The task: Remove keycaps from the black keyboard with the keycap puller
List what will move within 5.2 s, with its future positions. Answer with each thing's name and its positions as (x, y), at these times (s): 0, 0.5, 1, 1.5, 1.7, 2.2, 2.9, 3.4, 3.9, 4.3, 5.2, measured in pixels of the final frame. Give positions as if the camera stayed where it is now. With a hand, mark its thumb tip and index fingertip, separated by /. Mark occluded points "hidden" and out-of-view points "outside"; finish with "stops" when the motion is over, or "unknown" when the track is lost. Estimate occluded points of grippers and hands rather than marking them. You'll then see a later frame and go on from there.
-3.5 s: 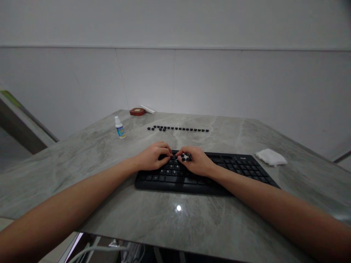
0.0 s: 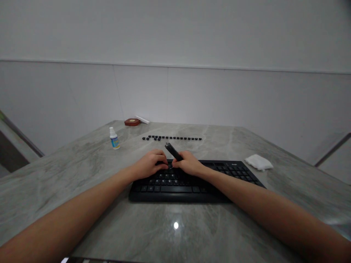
black keycap puller: (175, 153) (173, 158) (172, 154) (169, 160) (171, 157) (171, 160) (171, 158) (168, 161) (167, 164) (166, 167) (173, 164)

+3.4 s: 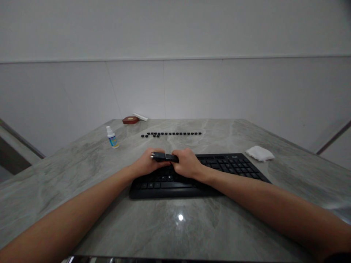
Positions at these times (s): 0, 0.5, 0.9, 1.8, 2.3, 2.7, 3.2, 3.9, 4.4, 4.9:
black keycap puller: (167, 157) (166, 160) (166, 163) (173, 159) (189, 139) (181, 144) (180, 144) (187, 138) stops
black keycap: hidden hidden hidden hidden hidden (167, 160) (167, 153) (165, 149) (164, 138) (162, 136)
left hand: (170, 163)/(164, 164) (170, 163)/(167, 169) (169, 163)/(169, 168) (171, 164)/(172, 164) (170, 162)/(175, 155) (167, 164)/(167, 163) (167, 156)/(161, 153) (164, 151)/(162, 141) (163, 138)/(164, 136) (162, 138)/(164, 131)
right hand: (173, 161)/(172, 162) (173, 163)/(171, 163) (173, 164)/(171, 163) (177, 162)/(175, 162) (182, 145)/(183, 149) (178, 151)/(180, 155) (176, 151)/(179, 156) (180, 145)/(180, 148) stops

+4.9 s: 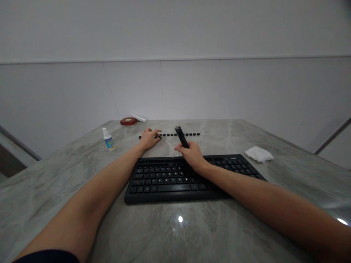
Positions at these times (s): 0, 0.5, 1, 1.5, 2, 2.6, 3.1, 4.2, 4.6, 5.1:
black keycap puller: (183, 140) (182, 139) (182, 140) (182, 140) (182, 140) (182, 140) (182, 140) (182, 139) (178, 150) (179, 168)
left hand: (160, 139)/(161, 132) (159, 139)/(161, 132) (158, 136)/(160, 131) (151, 135)/(153, 131) (152, 136)/(153, 133) (153, 137)/(156, 132) (155, 137)/(158, 134) (149, 137)/(159, 130) (165, 159)/(168, 156) (167, 166)/(167, 170)
right hand: (176, 147)/(177, 150) (176, 147)/(177, 151) (176, 147)/(177, 151) (176, 147)/(177, 151) (176, 147)/(177, 151) (176, 147)/(176, 151) (176, 147)/(176, 151) (175, 147)/(176, 151) (172, 154)/(173, 159) (168, 162)/(167, 162)

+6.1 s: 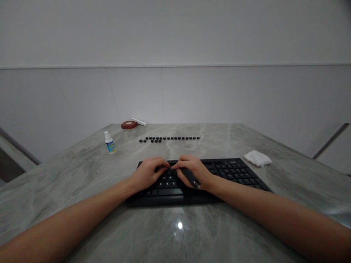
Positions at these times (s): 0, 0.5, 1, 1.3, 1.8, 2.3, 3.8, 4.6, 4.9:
black keycap puller: (188, 175) (187, 182) (184, 174) (187, 163) (185, 171) (178, 174) (176, 158) (179, 158) (179, 166)
left hand: (166, 169)/(170, 170) (161, 171)/(173, 171) (162, 172)/(175, 168) (162, 171)/(174, 167) (162, 170)/(170, 169) (162, 170)/(170, 170) (168, 174)/(178, 170) (172, 169)/(180, 170) (165, 167)/(173, 167)
right hand: (178, 172)/(172, 171) (178, 170)/(176, 171) (180, 169)/(173, 167) (178, 164)/(174, 165) (181, 170)/(171, 169) (180, 171)/(172, 171) (175, 164)/(175, 167) (179, 163)/(179, 166) (180, 168)/(173, 166)

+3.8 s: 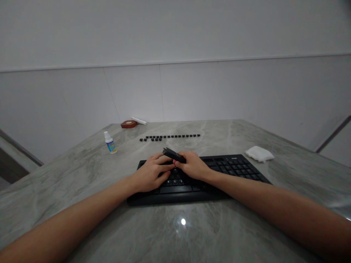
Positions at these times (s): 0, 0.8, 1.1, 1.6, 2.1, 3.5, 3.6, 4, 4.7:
black keycap puller: (177, 156) (179, 156) (180, 163) (173, 178) (176, 159) (173, 161) (173, 161) (173, 161) (177, 158)
left hand: (169, 172)/(179, 168) (173, 167)/(181, 168) (166, 165)/(173, 165) (164, 166)/(172, 170) (161, 165)/(173, 167) (172, 167)/(174, 169) (172, 167)/(173, 169) (171, 168)/(173, 169) (174, 169)/(179, 166)
right hand: (176, 162)/(175, 165) (180, 161)/(180, 164) (181, 166)/(174, 164) (180, 166)/(173, 168) (177, 164)/(179, 168) (178, 165)/(179, 168) (177, 165)/(178, 169) (176, 165)/(178, 168) (179, 162)/(183, 166)

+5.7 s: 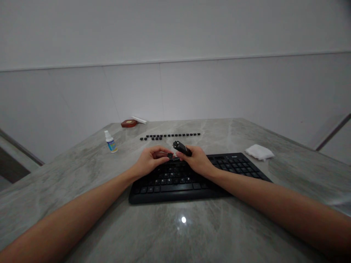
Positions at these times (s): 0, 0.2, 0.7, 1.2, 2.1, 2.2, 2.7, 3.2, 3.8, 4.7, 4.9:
black keycap puller: (184, 150) (186, 149) (184, 150) (185, 149) (185, 149) (185, 149) (187, 148) (195, 138) (194, 138) (207, 137) (224, 136)
black keycap: (170, 156) (170, 155) (164, 150) (167, 141) (164, 140) (165, 140) (165, 140) (164, 139) stops
left hand: (170, 159)/(172, 154) (170, 160)/(172, 154) (164, 151)/(165, 149) (165, 142)/(167, 141) (159, 139)/(166, 139) (160, 139)/(166, 139) (160, 140)/(167, 139) (159, 140)/(166, 140) (159, 141)/(166, 139) (171, 174)/(175, 152) (168, 206)/(176, 162)
right hand: (177, 153)/(180, 159) (177, 153)/(181, 159) (177, 153)/(182, 159) (178, 152)/(182, 157) (178, 152)/(183, 158) (178, 152)/(183, 158) (180, 149)/(185, 157) (184, 142)/(187, 147) (184, 143)/(186, 147) (202, 143)/(204, 149) (219, 142)/(220, 147)

